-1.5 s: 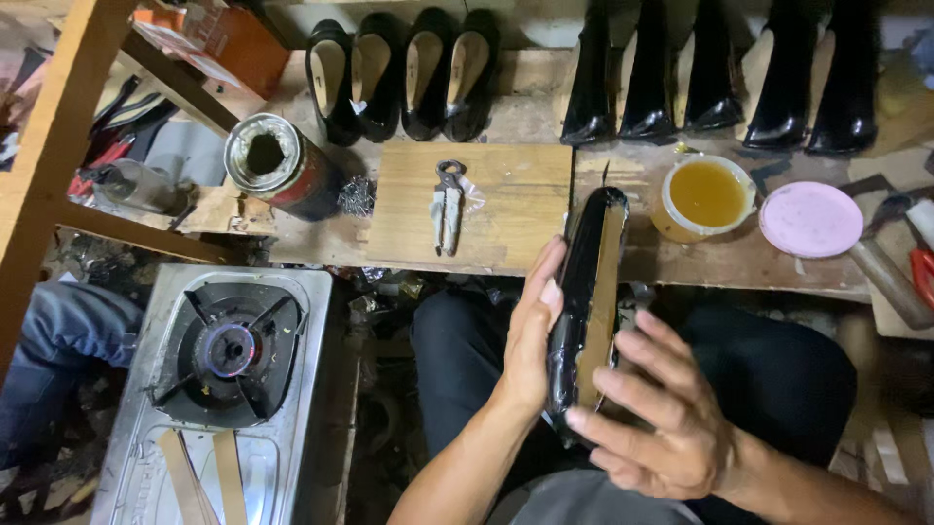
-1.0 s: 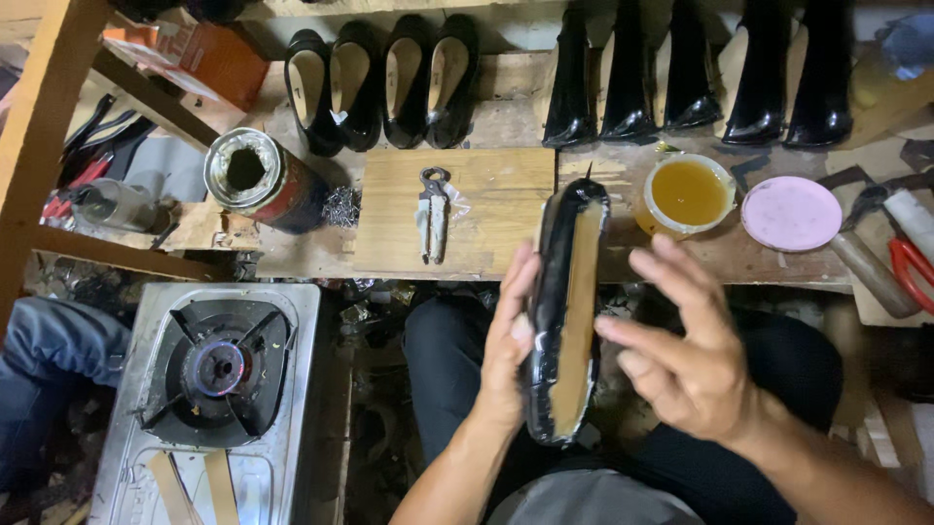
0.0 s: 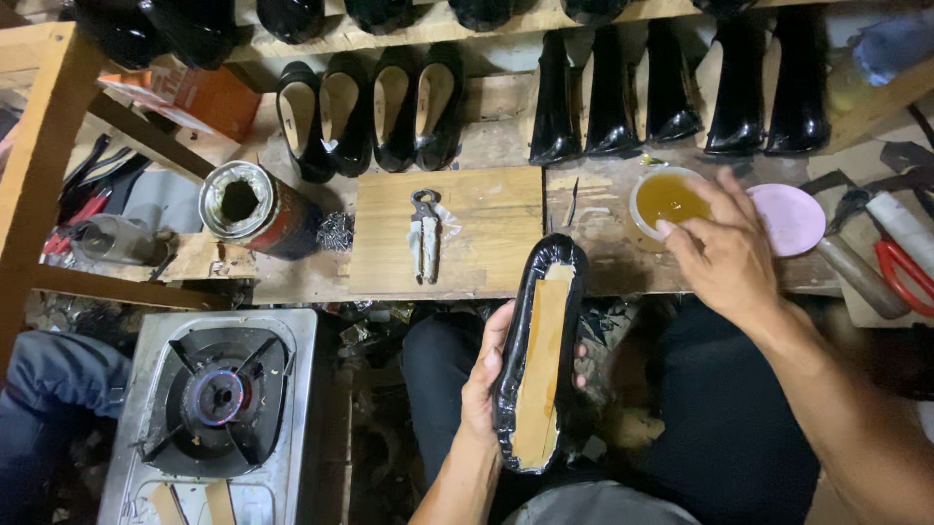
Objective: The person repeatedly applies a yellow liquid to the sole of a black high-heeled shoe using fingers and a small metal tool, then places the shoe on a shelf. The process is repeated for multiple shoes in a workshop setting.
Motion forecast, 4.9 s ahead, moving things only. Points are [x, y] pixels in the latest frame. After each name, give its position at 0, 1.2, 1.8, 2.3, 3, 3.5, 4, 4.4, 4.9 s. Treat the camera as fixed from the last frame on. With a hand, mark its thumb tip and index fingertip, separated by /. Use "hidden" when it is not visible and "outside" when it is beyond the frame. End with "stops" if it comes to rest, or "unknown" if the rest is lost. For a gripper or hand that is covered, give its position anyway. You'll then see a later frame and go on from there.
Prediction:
glossy black shoe on a last: [540, 353] [571, 357] [566, 352] [550, 338] [534, 353] [547, 329] [532, 318] [540, 326] [547, 327]
left hand: [489, 357]/[522, 300] [540, 368]/[559, 311] [530, 342]/[550, 296] [511, 316]/[535, 279] [490, 343]/[529, 291] [503, 307]/[535, 266] [498, 298]/[507, 265] [511, 304]/[517, 265] [525, 300]/[527, 267]
right hand: [660, 237]/[677, 238] [605, 334]/[586, 290] [612, 348]/[585, 309] [569, 415]/[550, 375] [671, 241]/[682, 236] [588, 366]/[559, 345] [554, 426]/[540, 390] [563, 423]/[545, 386] [563, 438]/[545, 408]

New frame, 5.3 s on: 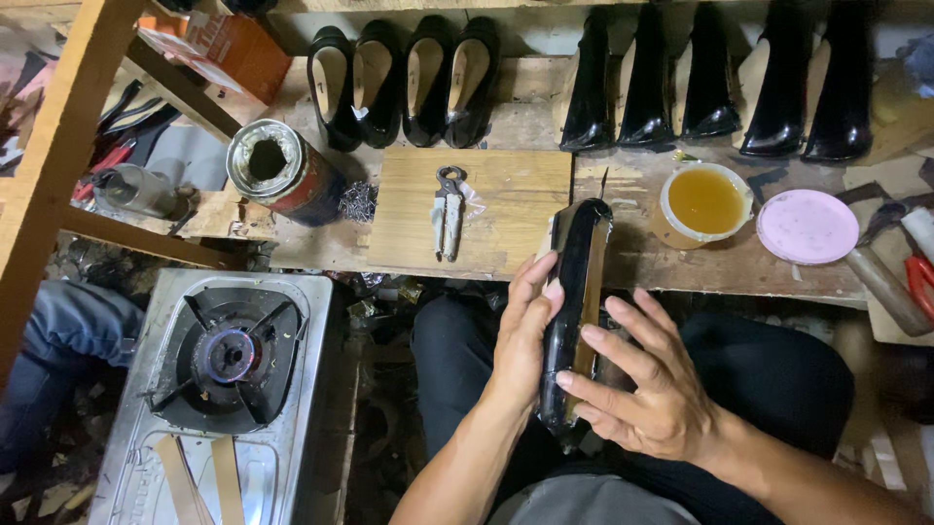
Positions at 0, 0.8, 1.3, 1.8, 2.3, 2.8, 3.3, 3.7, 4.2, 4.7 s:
glossy black shoe on a last: [574, 312] [551, 305] [605, 351] [555, 224] [521, 92] [523, 96] [532, 87] stops
glossy black shoe on a last: [471, 83] [471, 83] [471, 83] [471, 83] [471, 83] [471, 83] [471, 83] [467, 87] [475, 184] [563, 326]
left hand: [552, 291]/[555, 256] [525, 329]/[495, 247] [446, 312]/[516, 336] [484, 274]/[506, 266] [487, 127]/[495, 122] [486, 138]/[500, 131] [453, 98]/[410, 71] [454, 107]/[439, 99] [430, 241]/[455, 220] [519, 314]/[551, 293]
right hand: [578, 410]/[562, 380] [612, 396]/[600, 318] [714, 359]/[738, 264] [728, 342]/[776, 275] [720, 383]/[735, 344] [711, 381]/[722, 344] [739, 306]/[764, 268] [711, 248]/[726, 209] [685, 241]/[706, 201] [696, 242]/[717, 248]

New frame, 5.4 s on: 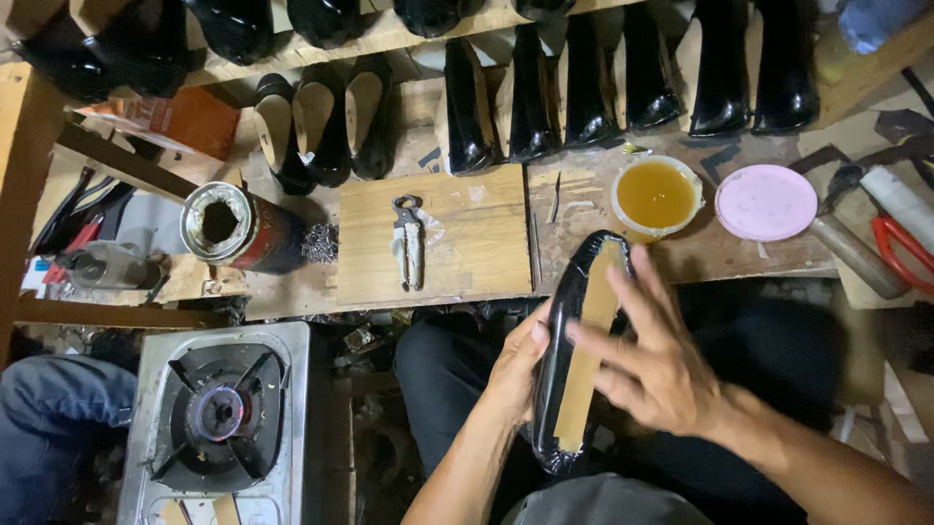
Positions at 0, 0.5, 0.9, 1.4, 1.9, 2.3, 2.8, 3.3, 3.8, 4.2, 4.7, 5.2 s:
glossy black shoe on a last: [581, 350] [588, 365] [585, 366] [582, 362] [576, 344] [543, 353] [570, 369] [576, 375] [576, 376] [573, 374] [526, 337] [556, 340]
left hand: [541, 326]/[576, 292] [561, 361]/[578, 302] [569, 368]/[575, 307] [549, 338]/[576, 299] [539, 318]/[566, 286] [494, 321]/[523, 281] [532, 342]/[565, 289] [544, 353]/[572, 290] [559, 374]/[578, 298] [545, 354]/[571, 290] [448, 305]/[501, 280] [492, 326]/[547, 288]
right hand: [592, 375]/[571, 333] [618, 341]/[598, 311] [623, 335]/[605, 307] [596, 368]/[575, 337] [578, 435]/[562, 409] [642, 240]/[665, 196] [610, 343]/[594, 302] [588, 365]/[568, 342] [611, 327]/[594, 296] [583, 363]/[565, 344] [619, 357]/[591, 311] [644, 229]/[664, 187]

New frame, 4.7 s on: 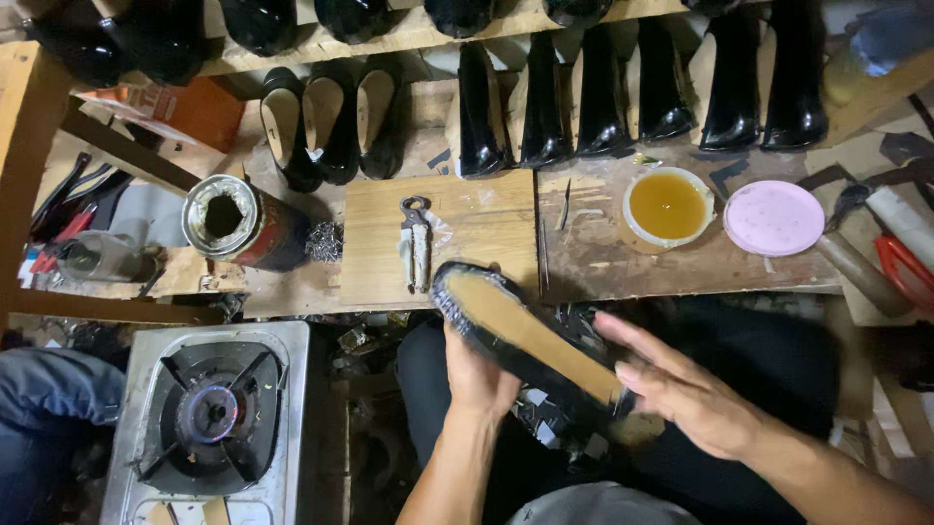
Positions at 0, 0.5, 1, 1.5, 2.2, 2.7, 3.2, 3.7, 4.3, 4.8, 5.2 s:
glossy black shoe on a last: [531, 344] [564, 349] [576, 320] [583, 322] [582, 331] [579, 329] [579, 326] [568, 314] [544, 319] [542, 347] [576, 359]
left hand: [453, 309]/[507, 286] [500, 332]/[554, 295] [546, 314]/[560, 269] [550, 309]/[563, 265] [545, 309]/[572, 276] [540, 303]/[575, 281] [538, 301]/[567, 273] [540, 321]/[543, 264] [502, 322]/[514, 273] [504, 337]/[520, 289] [540, 352]/[558, 300]
right hand: [626, 368]/[596, 320] [653, 240]/[674, 199] [633, 348]/[622, 336] [581, 420]/[557, 385] [579, 428]/[555, 392] [572, 438]/[549, 406] [578, 440]/[555, 408] [581, 430]/[564, 398] [631, 299]/[633, 273] [661, 252]/[676, 257] [607, 330]/[587, 286]

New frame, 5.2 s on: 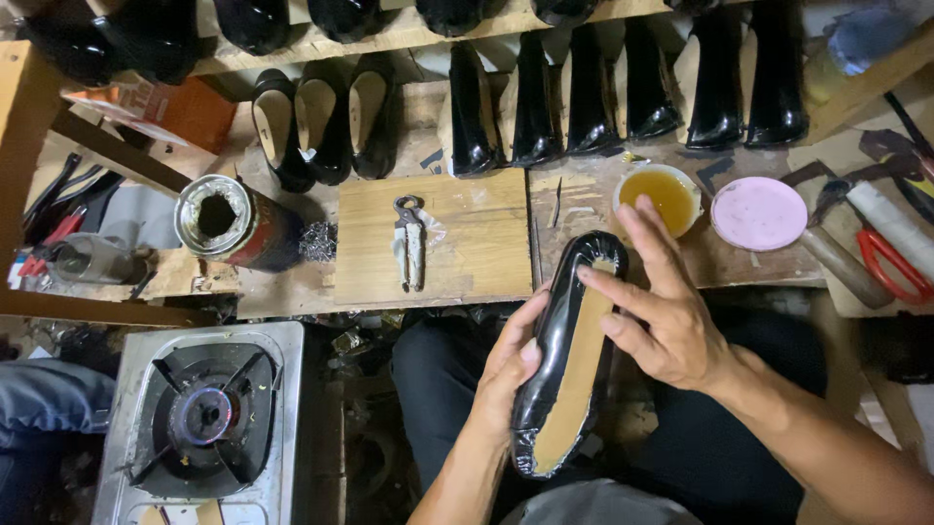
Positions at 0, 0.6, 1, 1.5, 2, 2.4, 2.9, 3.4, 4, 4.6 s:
glossy black shoe on a last: [569, 353] [558, 321] [547, 315] [560, 347] [563, 374] [558, 372] [535, 372] [551, 363] stops
left hand: [534, 346]/[551, 296] [529, 320]/[526, 270] [522, 317]/[516, 270] [525, 354]/[530, 294] [530, 380]/[554, 321] [529, 385]/[547, 325] [499, 378]/[518, 320] [525, 375]/[534, 317] [530, 380]/[531, 322] [533, 385]/[534, 327]
right hand: [599, 323]/[579, 281] [573, 397]/[555, 362] [562, 422]/[542, 397] [577, 393]/[557, 370] [603, 330]/[586, 311] [605, 310]/[594, 292] [643, 235]/[663, 205] [589, 331]/[583, 284] [585, 324]/[574, 289] [601, 321]/[589, 288]

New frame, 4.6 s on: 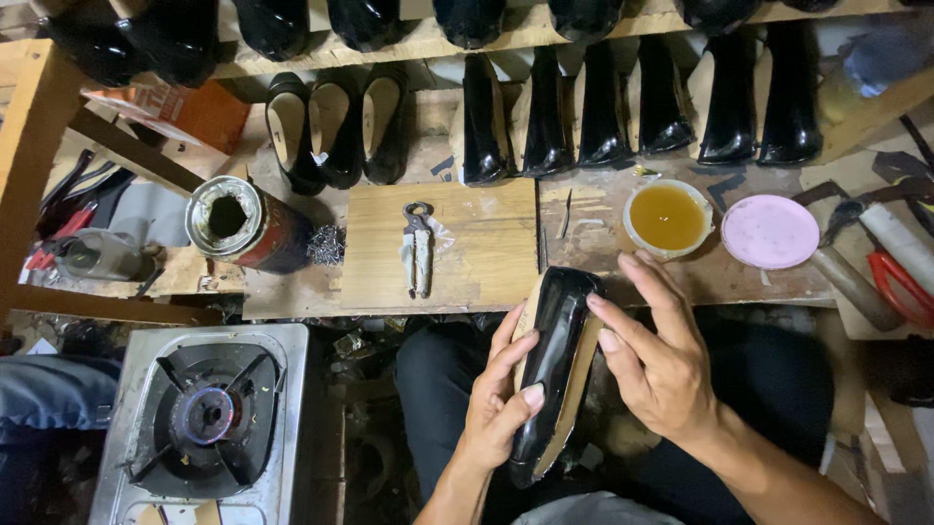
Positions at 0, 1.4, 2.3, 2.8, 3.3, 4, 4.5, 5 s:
glossy black shoe on a last: [555, 375] [542, 393] [529, 356] [551, 381] [559, 383] [554, 381] [559, 380] [559, 358]
left hand: [538, 398]/[539, 339] [507, 382]/[536, 331] [424, 351]/[507, 310] [504, 377]/[553, 343] [510, 383]/[560, 337] [492, 386]/[552, 345] [504, 385]/[561, 339] [511, 360]/[555, 316]
right hand: [609, 336]/[597, 302] [595, 348]/[582, 315] [623, 388]/[619, 289] [647, 253]/[671, 215] [626, 334]/[606, 307] [650, 257]/[671, 221] [671, 318]/[635, 299] [557, 481]/[535, 448]

